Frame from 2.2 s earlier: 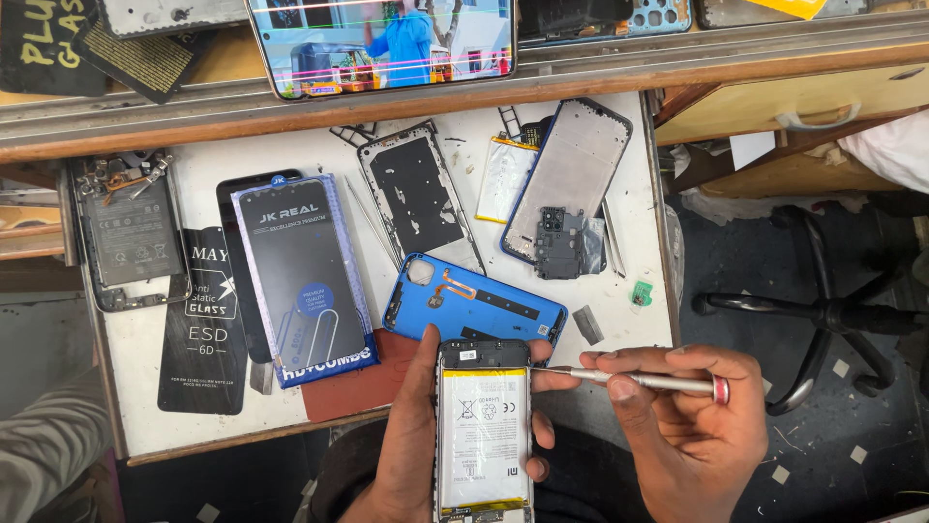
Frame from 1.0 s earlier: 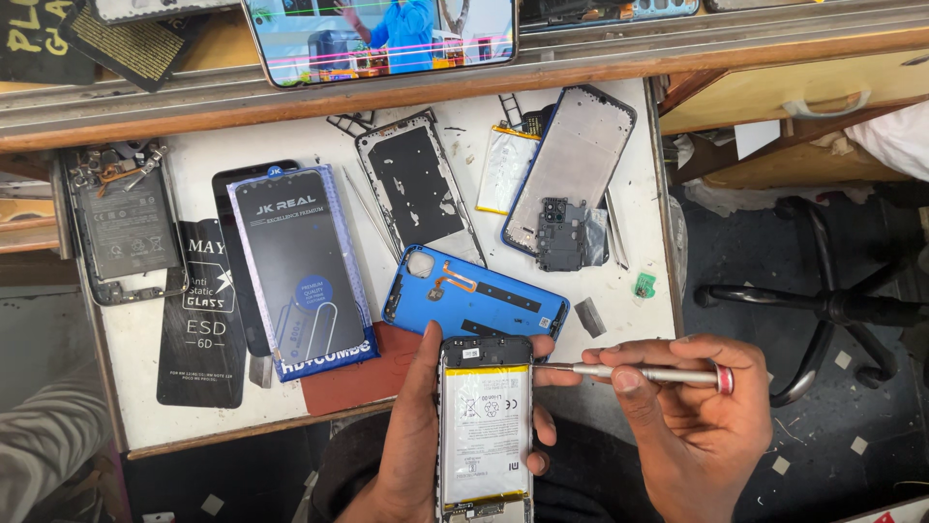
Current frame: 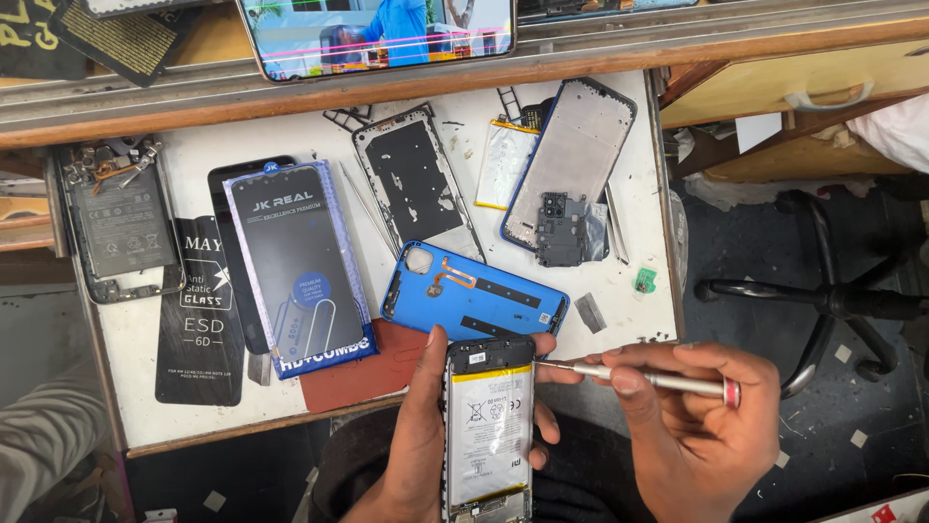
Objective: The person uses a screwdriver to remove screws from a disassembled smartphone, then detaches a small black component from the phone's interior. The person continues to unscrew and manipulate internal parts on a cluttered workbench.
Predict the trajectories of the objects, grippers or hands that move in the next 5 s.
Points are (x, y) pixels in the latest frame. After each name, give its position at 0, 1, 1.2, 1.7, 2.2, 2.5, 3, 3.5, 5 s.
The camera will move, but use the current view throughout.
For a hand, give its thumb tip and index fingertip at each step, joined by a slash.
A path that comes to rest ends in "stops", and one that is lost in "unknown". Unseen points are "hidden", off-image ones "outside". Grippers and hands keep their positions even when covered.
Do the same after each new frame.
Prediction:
opened smartphone with exposed battery: (489, 437) (484, 438) (489, 439) (481, 400) (481, 397) (472, 405) (439, 398) (460, 374) (462, 409)
silver screwdriver with red cap: (646, 378) (613, 390) (609, 390) (599, 378) (582, 374) (586, 387) (755, 377) (579, 388) (632, 356)
left hand: (432, 327)/(550, 339) (431, 331)/(542, 348) (439, 331)/(547, 351) (428, 328)/(530, 343) (435, 333)/(515, 334) (424, 342)/(502, 334) (364, 316)/(491, 305) (295, 345)/(391, 285) (370, 338)/(471, 318)
right hand: (628, 367)/(687, 345) (574, 378)/(625, 349) (589, 411)/(632, 380) (576, 368)/(622, 355) (553, 382)/(567, 366) (582, 377)/(619, 357) (756, 407)/(785, 379) (557, 391)/(569, 365) (606, 353)/(649, 335)

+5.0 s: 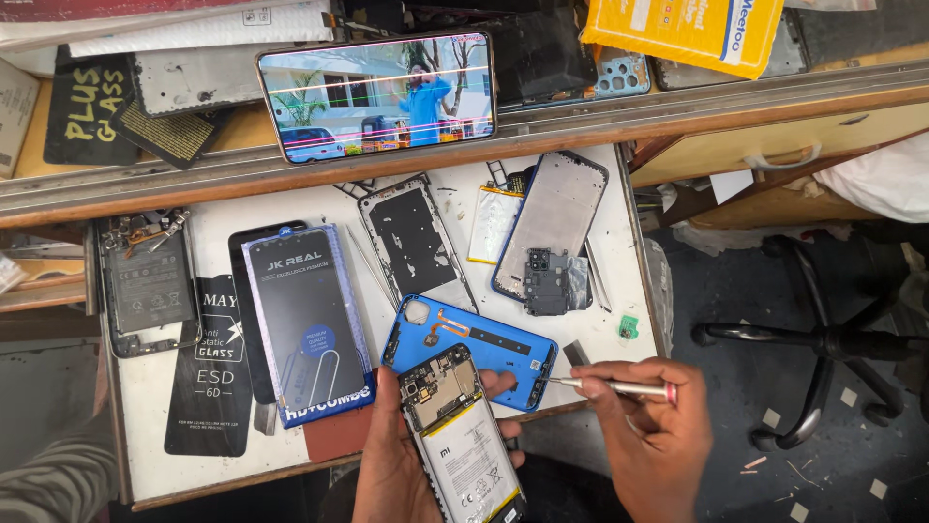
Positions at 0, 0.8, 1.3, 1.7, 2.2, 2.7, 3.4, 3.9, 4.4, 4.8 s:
opened smartphone with exposed battery: (462, 440) (464, 440) (479, 450) (483, 455) (483, 454) (488, 449) (482, 444) (475, 420) stops
silver screwdriver with red cap: (617, 386) (595, 377) (604, 374) (617, 384) (613, 388) (610, 367) (628, 361) (635, 387) (643, 413) (649, 435)
black plastic motherboard cover: (556, 282) (556, 282) (556, 282) (556, 282) (556, 282) (556, 282) (556, 282) (551, 282) (548, 275) (579, 314)
left hand: (377, 373)/(469, 354) (381, 375)/(482, 358) (400, 376)/(505, 379) (403, 375)/(514, 369) (406, 372)/(524, 373) (413, 363)/(519, 364) (402, 362)/(509, 359) (400, 358)/(477, 335) (397, 352)/(482, 335) (401, 350)/(508, 353)
right hand: (593, 385)/(631, 367) (578, 376)/(607, 360) (591, 368)/(620, 356) (613, 379)/(641, 363) (610, 385)/(638, 363) (601, 361)/(627, 345) (638, 343)/(649, 331) (563, 333)/(564, 293) (579, 309)/(578, 278) (639, 326)/(625, 318)

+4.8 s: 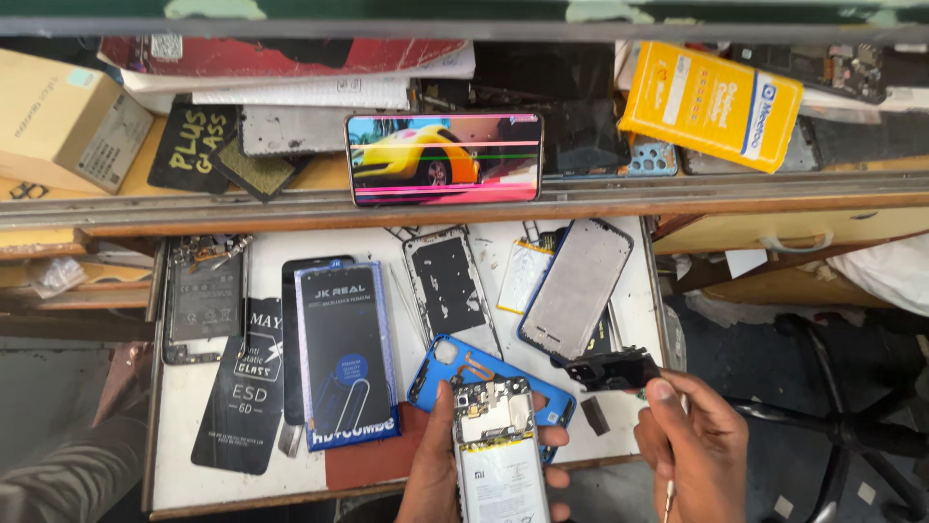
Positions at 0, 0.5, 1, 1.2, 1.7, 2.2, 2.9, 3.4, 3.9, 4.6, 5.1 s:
opened smartphone with exposed battery: (501, 469) (514, 477) (522, 481) (523, 488) (525, 492) (537, 502) (542, 514) outside stops
silver screwdriver with red cap: (669, 497) hidden hidden hidden (617, 481) (639, 470) (650, 470) (652, 479) (650, 482) (623, 480) (638, 479)
black plastic motherboard cover: (611, 370) (536, 414) (531, 427) (532, 427) (535, 429) (541, 442) (546, 452) (549, 468) (553, 478) (545, 461) (551, 464)
left hand: (436, 390)/(536, 402) (448, 399)/(538, 406) (510, 407)/(526, 416) (531, 420)/(551, 425) (520, 418)/(545, 429) (528, 427)/(550, 445) (522, 439)/(554, 449) (530, 460)/(551, 461) (547, 491)/(552, 474) (565, 479)/(565, 446) (545, 474)/(556, 459)
right hand: (661, 388)/(647, 380) (588, 441)/(571, 441) (577, 445)/(566, 447) (578, 444)/(569, 447) (569, 451)/(568, 456) (569, 448)/(592, 490) (586, 459)/(585, 442) (589, 468)/(588, 467) (587, 480)/(578, 463) (587, 452)/(585, 462) (576, 460)/(582, 456)

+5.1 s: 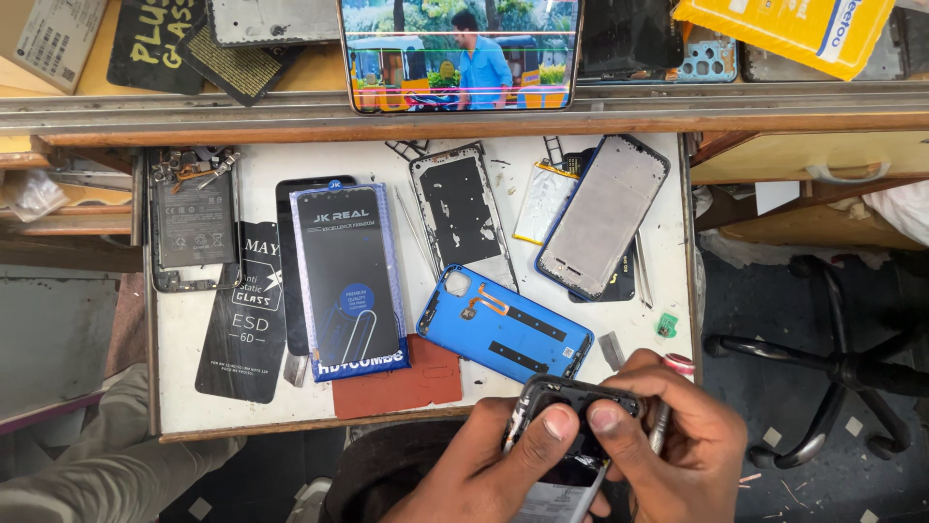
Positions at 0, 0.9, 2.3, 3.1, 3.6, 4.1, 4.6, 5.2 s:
opened smartphone with exposed battery: (557, 465) (555, 425) (486, 400) (482, 418) (487, 420) (513, 432) stops
silver screwdriver with red cap: (660, 426) (656, 422) (680, 395) (625, 380) (656, 384) (660, 397) stops
black plastic motherboard cover: (572, 415) (563, 400) (482, 350) (478, 349) (482, 348) (512, 362) stops
left hand: (558, 419)/(566, 400) (524, 409)/(537, 392) (513, 360)/(511, 343) (507, 352)/(516, 360) (510, 352)/(525, 360) (541, 380)/(554, 377) stops
right hand: (591, 404)/(597, 400) (593, 418)/(591, 386) (692, 356)/(702, 343) (604, 379)/(642, 367) (632, 381)/(687, 370) (644, 390)/(702, 374) (642, 391)/(699, 371) (635, 391)/(694, 378)

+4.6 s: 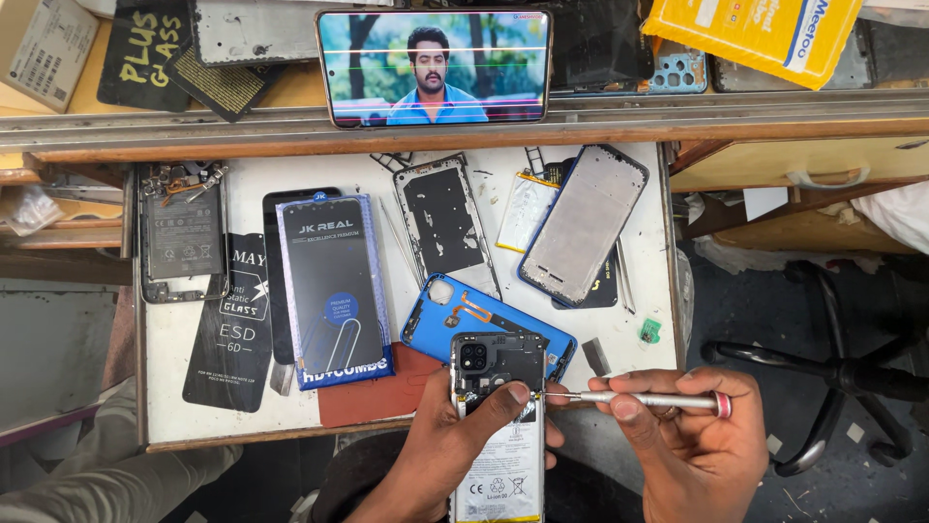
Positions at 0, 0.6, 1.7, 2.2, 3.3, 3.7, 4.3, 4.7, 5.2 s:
opened smartphone with exposed battery: (498, 434) (497, 435) (492, 393) (496, 392) (478, 421) (480, 422) (492, 432) (506, 444) (510, 449)
silver screwdriver with red cap: (642, 398) (637, 398) (571, 396) (577, 406) (636, 410) (618, 403) (647, 401) (653, 391) (656, 385)
black plastic motherboard cover: (498, 365) (497, 367) (492, 370) (494, 371) (463, 354) (466, 355) (482, 369) (503, 378) (509, 383)
left hand: (526, 383)/(540, 385) (526, 384)/(537, 383) (522, 391)/(528, 374) (513, 396)/(510, 383) (508, 372)/(511, 359) (507, 372)/(510, 359) (519, 386)/(526, 377) (540, 404)/(549, 392) (545, 410)/(554, 397)
right hand: (624, 394)/(680, 375) (617, 395)/(675, 381) (562, 421)/(557, 395) (560, 402)/(567, 380) (617, 405)/(659, 399) (600, 401)/(630, 387) (632, 392)/(682, 382) (638, 381)/(692, 371) (640, 374)/(697, 363)

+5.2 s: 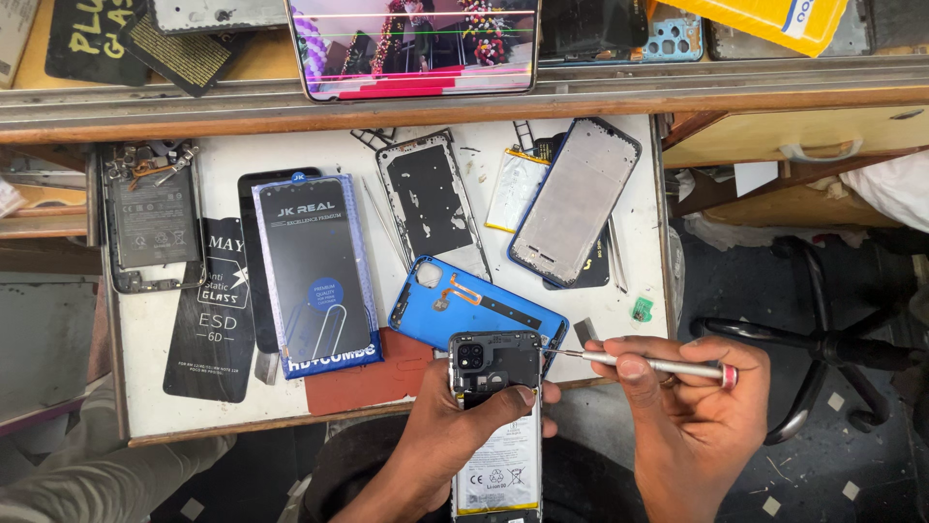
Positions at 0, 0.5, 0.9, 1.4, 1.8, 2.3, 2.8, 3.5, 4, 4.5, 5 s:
silver screwdriver with red cap: (646, 363) (646, 364) (647, 366) (641, 364) (633, 369) (632, 377) (631, 380) (617, 387) (615, 385) (611, 404) (639, 416)
left hand: (532, 390)/(541, 376) (532, 392)/(539, 375) (532, 392)/(542, 377) (532, 389)/(542, 374) (536, 375)/(533, 368) (537, 372)/(534, 368) (535, 373)/(533, 368) (533, 373)/(532, 369) (530, 374)/(529, 370) (524, 361)/(530, 368) (521, 363)/(529, 372)
right hand: (629, 352)/(688, 339) (627, 353)/(685, 341) (631, 357)/(687, 342) (625, 356)/(679, 341) (615, 361)/(671, 347) (614, 366)/(671, 353) (610, 372)/(670, 357) (596, 379)/(654, 366) (590, 380)/(646, 366) (587, 395)/(644, 383) (615, 405)/(695, 399)

